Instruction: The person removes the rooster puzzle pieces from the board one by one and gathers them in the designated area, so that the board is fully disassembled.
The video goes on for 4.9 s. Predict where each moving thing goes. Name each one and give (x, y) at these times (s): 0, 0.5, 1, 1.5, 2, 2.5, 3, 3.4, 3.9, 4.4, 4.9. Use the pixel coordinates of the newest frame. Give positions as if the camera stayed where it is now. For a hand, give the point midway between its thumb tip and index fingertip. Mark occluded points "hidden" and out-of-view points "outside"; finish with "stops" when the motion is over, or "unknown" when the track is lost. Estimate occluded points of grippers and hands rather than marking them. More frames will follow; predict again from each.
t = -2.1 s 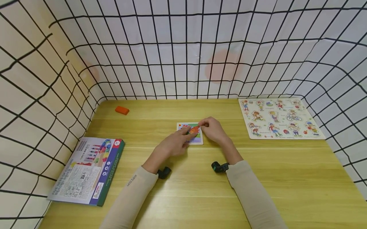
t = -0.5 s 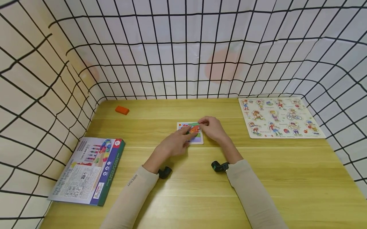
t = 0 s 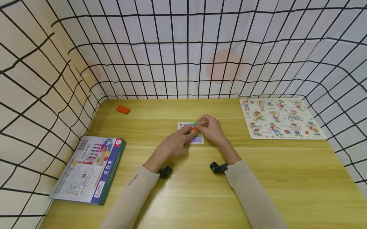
green and red rooster tail puzzle piece: (196, 125) (197, 124) (209, 123) (223, 123) (230, 123) stops
right hand: (199, 124) (201, 122) (212, 120) (226, 120) (234, 122) (235, 124) (235, 124) (234, 121) (216, 120) (202, 123) (197, 124)

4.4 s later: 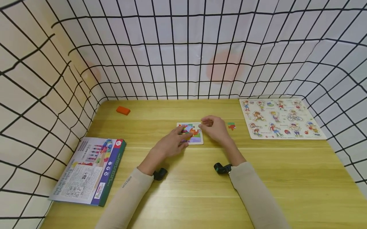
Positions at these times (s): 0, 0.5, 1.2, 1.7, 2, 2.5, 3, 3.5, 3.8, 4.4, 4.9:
light blue puzzle piece: (189, 128) (189, 128) (189, 128) (189, 128) (189, 128) (189, 128) (189, 128) (189, 127) (189, 127) (194, 125) (209, 124)
right hand: (202, 123) (197, 124) (196, 126) (196, 127) (195, 127) (195, 127) (194, 126) (193, 125) (194, 125) (199, 123) (213, 122)

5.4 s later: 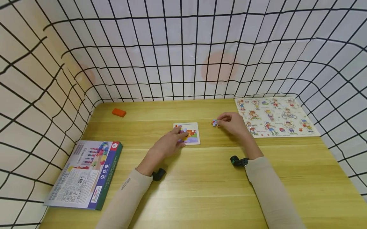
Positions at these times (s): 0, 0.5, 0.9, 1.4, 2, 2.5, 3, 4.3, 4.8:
right hand: (219, 121) (221, 122) (221, 123) (221, 121) (214, 121) (199, 123) (190, 125) (185, 128) (185, 129)

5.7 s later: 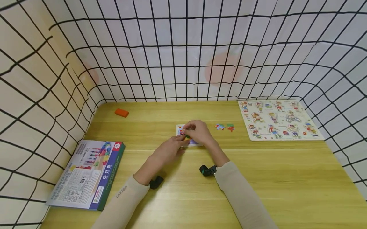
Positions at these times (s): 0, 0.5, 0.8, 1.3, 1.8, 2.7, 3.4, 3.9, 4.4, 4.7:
rooster head puzzle piece: (182, 130) (183, 130) (183, 129) (186, 127) (199, 124) (211, 126) stops
right hand: (186, 130) (186, 129) (187, 129) (189, 126) (201, 122) (213, 123) (213, 123) (214, 122) (216, 125) (211, 127)

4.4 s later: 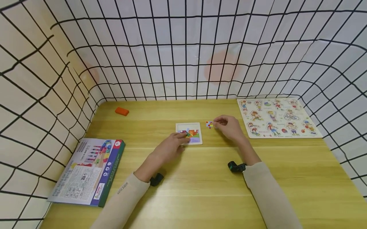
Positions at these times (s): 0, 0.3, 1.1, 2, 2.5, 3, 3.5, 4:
left hand: (190, 144) (193, 144) (197, 144) stops
right hand: (215, 123) (210, 125) (200, 129) stops

